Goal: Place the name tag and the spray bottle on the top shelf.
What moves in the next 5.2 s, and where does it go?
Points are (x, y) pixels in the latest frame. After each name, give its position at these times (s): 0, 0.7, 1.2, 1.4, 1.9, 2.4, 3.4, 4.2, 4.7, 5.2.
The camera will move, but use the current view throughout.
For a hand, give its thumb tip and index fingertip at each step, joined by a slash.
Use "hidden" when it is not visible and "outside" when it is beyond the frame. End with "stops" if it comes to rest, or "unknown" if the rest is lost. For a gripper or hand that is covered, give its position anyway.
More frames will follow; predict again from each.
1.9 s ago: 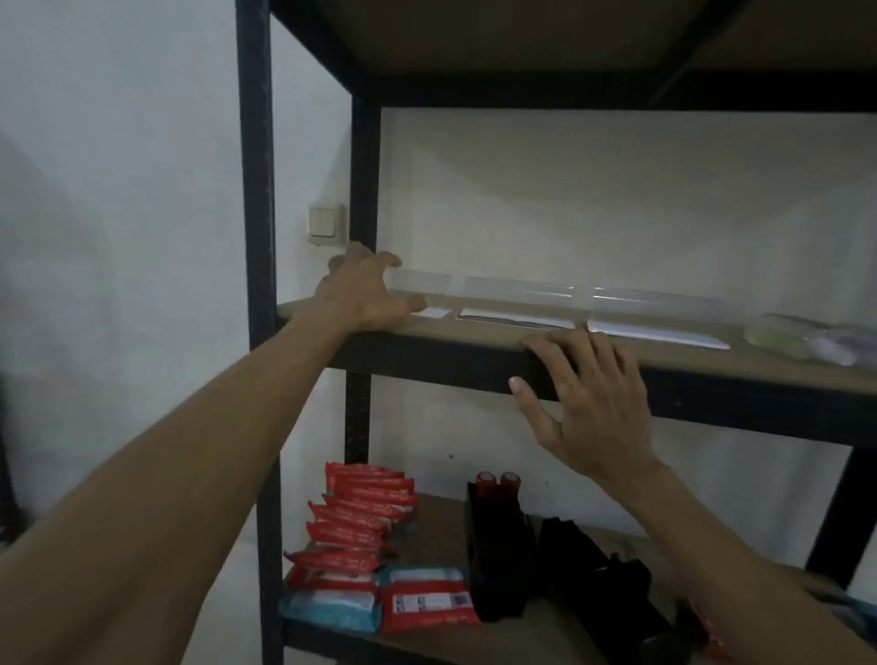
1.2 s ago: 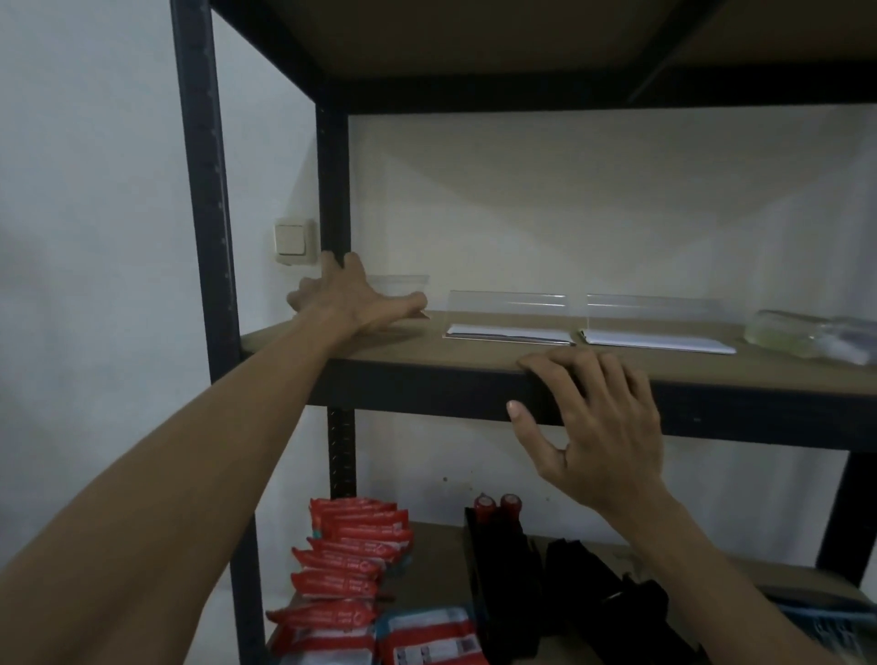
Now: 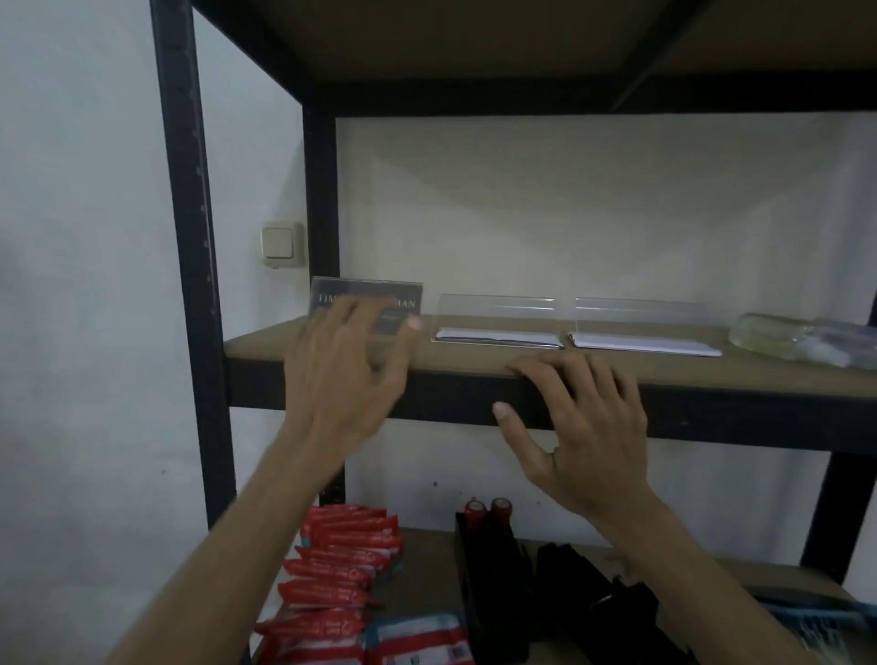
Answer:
Times New Roman name tag: (499, 325) (495, 324) (496, 297) (497, 305) (489, 313) stops
Alexander name tag: (645, 330) (645, 330) (645, 330) (645, 330) (645, 330) (645, 330) (661, 325) (636, 316) (657, 316) (657, 316)
left hand: (413, 324)/(393, 302) (420, 385)/(395, 366) (419, 384)/(394, 366) (419, 384)/(393, 366) (420, 386)/(396, 365) (485, 397)/(454, 367) (576, 406)/(542, 370) (577, 410)/(539, 367) (814, 382)/(767, 384) (809, 353)/(829, 324)
right hand: (503, 403)/(522, 367) (453, 333)/(461, 285) (484, 316)/(464, 260) (475, 304)/(464, 299) (468, 318)/(465, 301) (609, 310)/(594, 273) (633, 321)/(611, 295) (649, 320)/(631, 266) outside outside

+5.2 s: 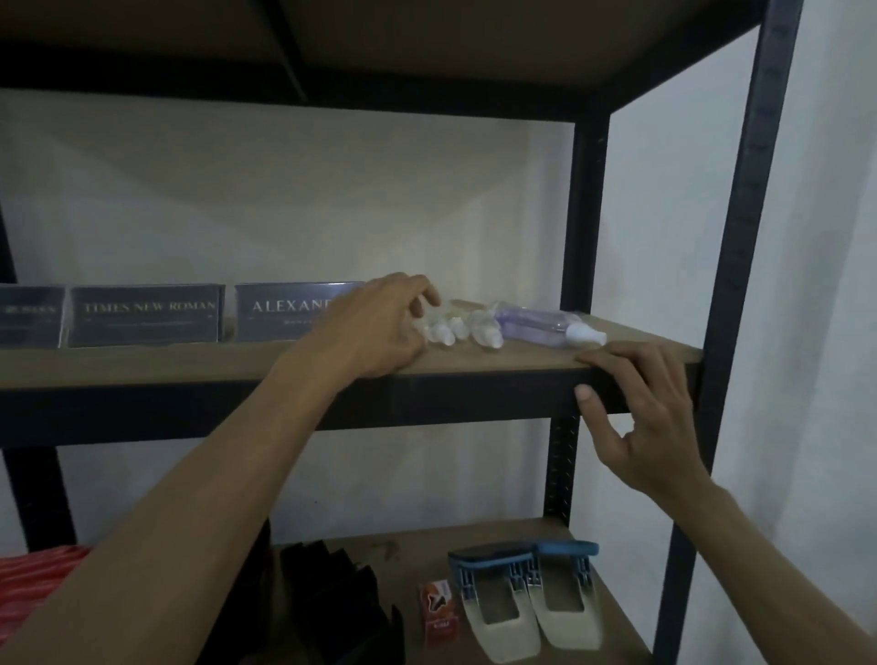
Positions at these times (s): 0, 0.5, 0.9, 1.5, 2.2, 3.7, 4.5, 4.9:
small clear spray bottle: (425, 329) (414, 306) (410, 298) (400, 296) stops
yellow spray bottle: (449, 326) (449, 326) (449, 326) (456, 322) (443, 329) (430, 307) stops
small clear spray bottle: (484, 328) (484, 328) (484, 328) (484, 328) (484, 328) (466, 328) (475, 306) (470, 306)
left hand: (422, 335)/(441, 307) (426, 284)/(428, 273) (413, 260)/(420, 245) (441, 318)/(468, 301) (453, 334)/(480, 321) (418, 396)/(385, 365) stops
right hand: (582, 387)/(589, 354) (581, 376)/(591, 352) (583, 372)/(595, 350) (581, 370)/(595, 349) (580, 372)/(595, 349) (480, 341)/(474, 311) (462, 268)/(477, 280) (483, 262)/(506, 257)

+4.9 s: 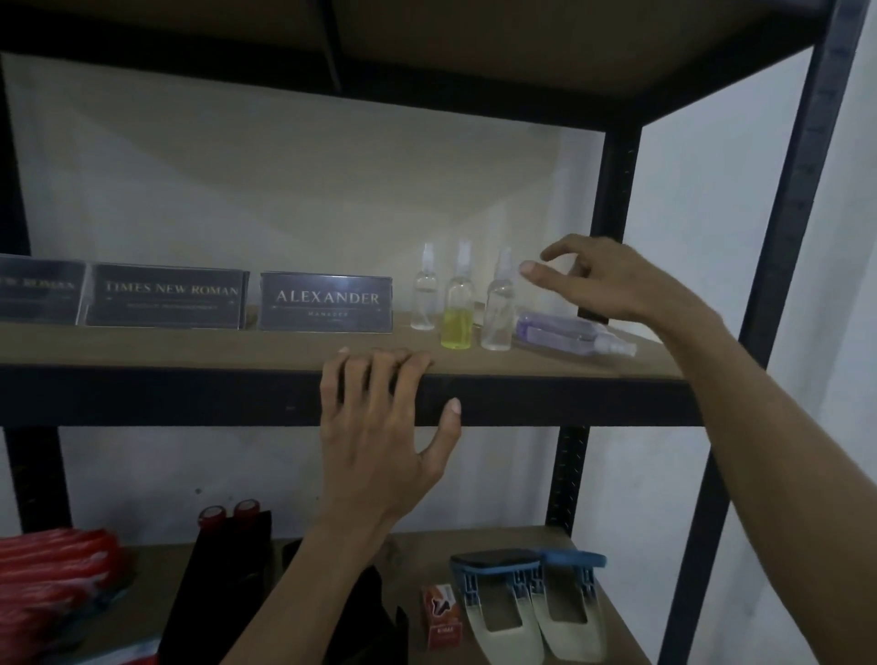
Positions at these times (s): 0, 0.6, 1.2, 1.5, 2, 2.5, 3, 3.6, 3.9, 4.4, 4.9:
yellow spray bottle: (459, 307) (459, 307) (459, 307) (459, 307) (459, 307) (459, 307) (457, 306) (424, 303) stops
small clear spray bottle: (499, 308) (499, 308) (499, 308) (499, 308) (499, 308) (499, 308) (499, 308) (499, 308) (495, 308) (464, 308) (461, 309)
tall purple spray bottle: (565, 335) (556, 302) (542, 301) stops
small clear spray bottle: hidden (594, 336) (594, 336) (586, 334) (599, 279) (591, 309) (570, 322) stops
right hand: (519, 266)/(536, 263) (555, 268)/(581, 274) (551, 228)/(552, 266) (574, 336)/(595, 333) (595, 264)/(616, 266) (587, 262)/(614, 256) (445, 241)/(443, 236) (422, 221)/(439, 208) (494, 257)/(494, 248) (458, 253)/(456, 251) (528, 264)/(520, 233)

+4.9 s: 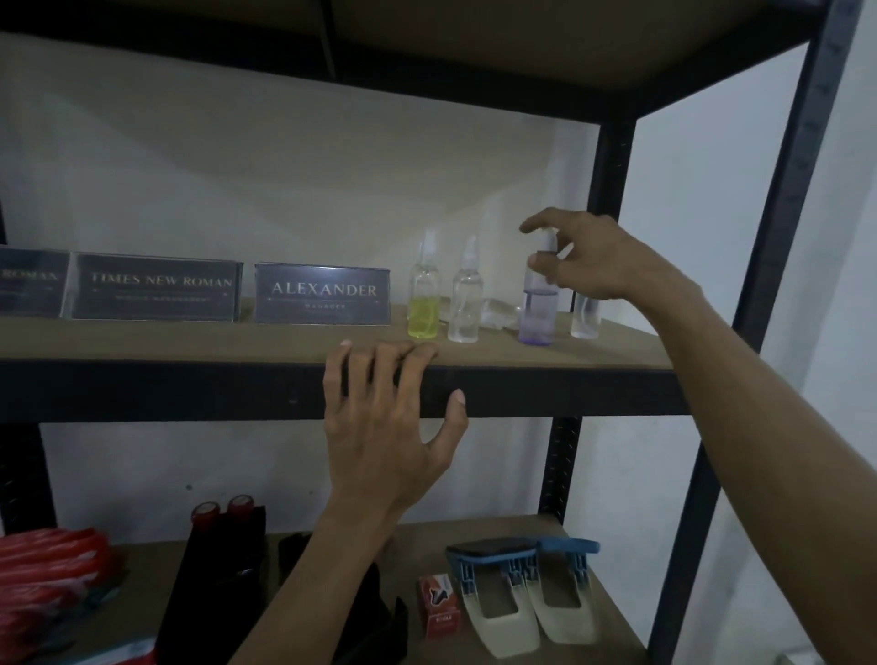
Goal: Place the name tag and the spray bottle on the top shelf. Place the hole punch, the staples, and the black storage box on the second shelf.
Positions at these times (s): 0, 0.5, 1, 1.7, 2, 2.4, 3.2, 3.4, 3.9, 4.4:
tall purple spray bottle: (540, 295) (498, 293) stops
small clear spray bottle: (500, 315) (500, 315) (528, 333) (610, 311) (608, 311) (610, 319) (615, 338) stops
small clear spray bottle: hidden hidden hidden hidden hidden hidden (525, 305) (543, 298) (549, 306) (555, 316)
right hand: (529, 256)/(520, 224) (485, 251)/(504, 183) (505, 330)/(519, 318) (614, 254)/(615, 272) (618, 261)/(624, 262) (526, 282)/(523, 282) (516, 292)/(529, 297) (543, 249)/(554, 264) (551, 254)/(564, 253) (564, 366)/(580, 347)

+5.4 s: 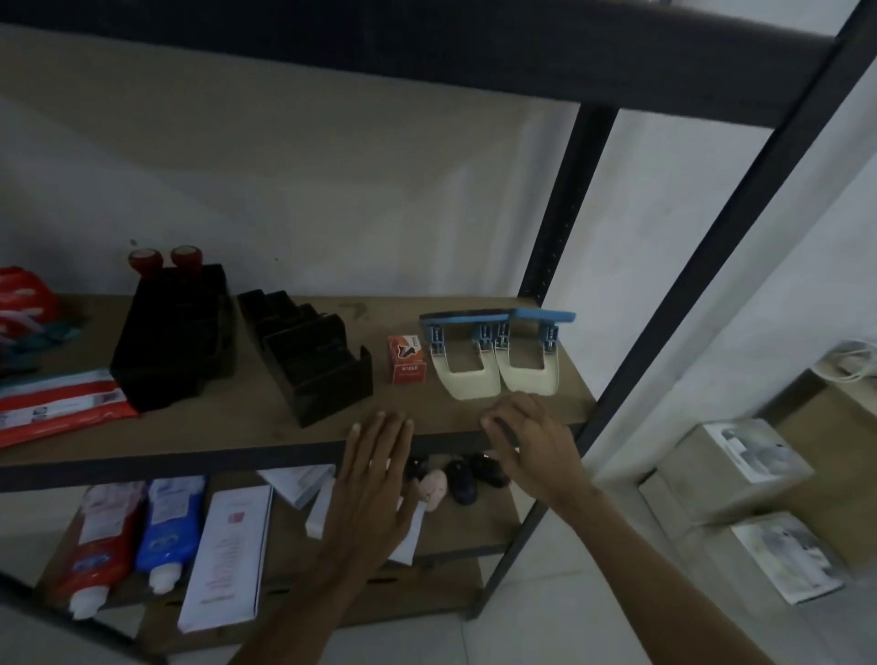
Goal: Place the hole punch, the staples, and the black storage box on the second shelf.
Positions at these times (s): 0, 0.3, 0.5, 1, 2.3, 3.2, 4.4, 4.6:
blue and cream hole punch: (530, 351) (535, 350) (536, 346) (542, 331) (529, 312) stops
blue and cream hole punch: (463, 355) (463, 355) (463, 355) (463, 355) (463, 355) (465, 332) (444, 341) (446, 340)
left hand: (413, 482)/(403, 426) (410, 485)/(402, 426) (414, 489)/(404, 427) (417, 495)/(404, 429) (420, 489)/(407, 428) (420, 493)/(410, 427) (421, 490)/(408, 428) (427, 496)/(410, 429)
right hand: (489, 420)/(488, 423) (518, 389)/(519, 368) (518, 393)/(518, 377) (541, 382)/(539, 375) (485, 362)/(483, 338) (462, 280)/(469, 297) (432, 260)/(461, 302) (420, 261)/(455, 294)

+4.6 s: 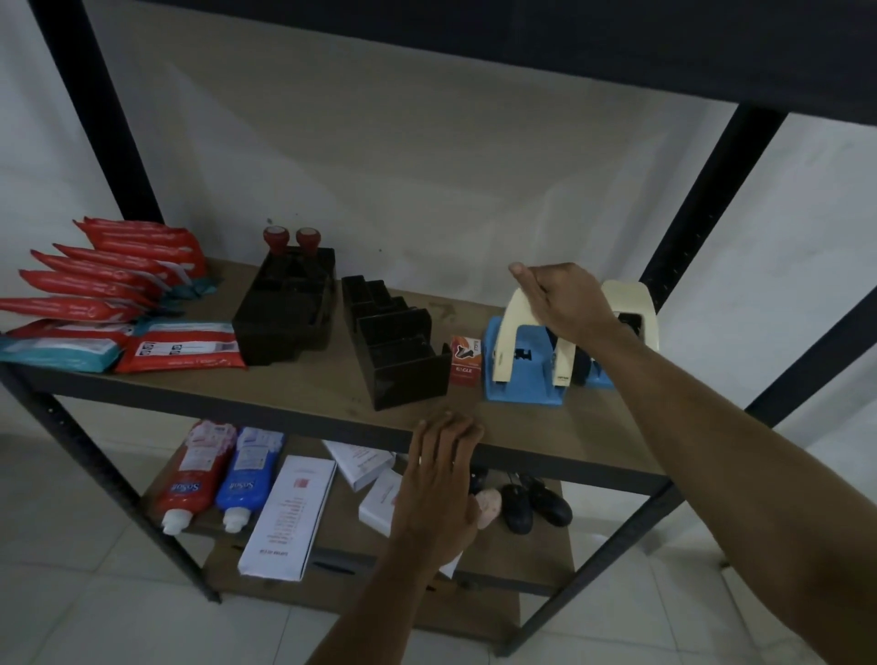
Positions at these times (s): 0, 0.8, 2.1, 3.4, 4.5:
blue and cream hole punch: (529, 348) (535, 341) (498, 342) (543, 337) (547, 340)
right hand: (516, 263)/(546, 302) (508, 376)/(563, 340) (567, 378)/(566, 376) (562, 343)/(571, 360) (503, 391)/(596, 362)

